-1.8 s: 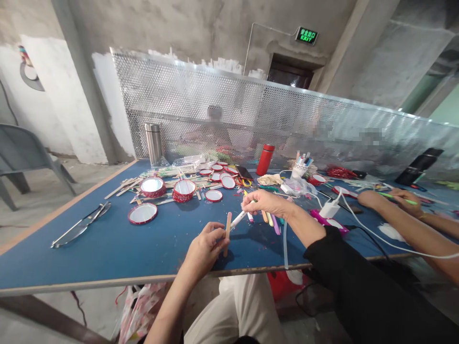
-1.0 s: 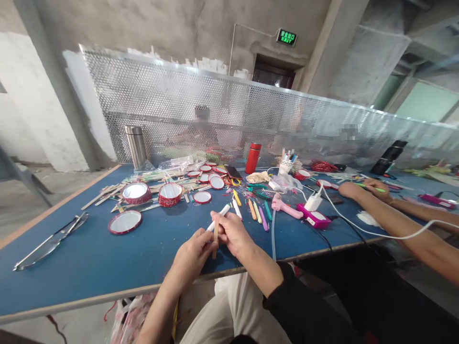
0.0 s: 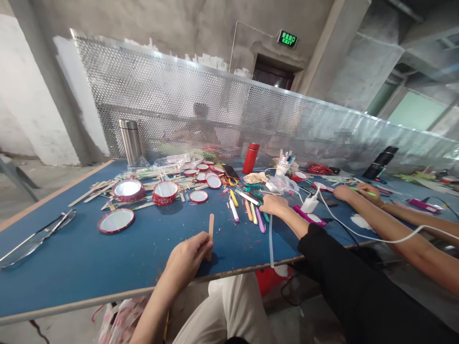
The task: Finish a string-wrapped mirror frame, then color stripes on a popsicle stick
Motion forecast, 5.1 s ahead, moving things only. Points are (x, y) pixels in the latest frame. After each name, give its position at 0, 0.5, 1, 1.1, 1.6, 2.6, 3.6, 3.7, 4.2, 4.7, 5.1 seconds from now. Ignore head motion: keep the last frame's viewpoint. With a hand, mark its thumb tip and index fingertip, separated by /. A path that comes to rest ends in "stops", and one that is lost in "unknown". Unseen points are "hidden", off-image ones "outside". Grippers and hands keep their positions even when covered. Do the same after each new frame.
teal marker pen: (264, 211) (262, 202) (236, 241) (234, 234) (236, 243) (227, 247) stops
right hand: (259, 203)/(262, 199) (257, 198)/(259, 203) (238, 233)/(234, 228) (236, 232)/(234, 223) (233, 236)/(225, 244) (219, 243)/(213, 247) (224, 240)/(217, 247) (224, 240)/(218, 247) (223, 242)/(216, 248) stops

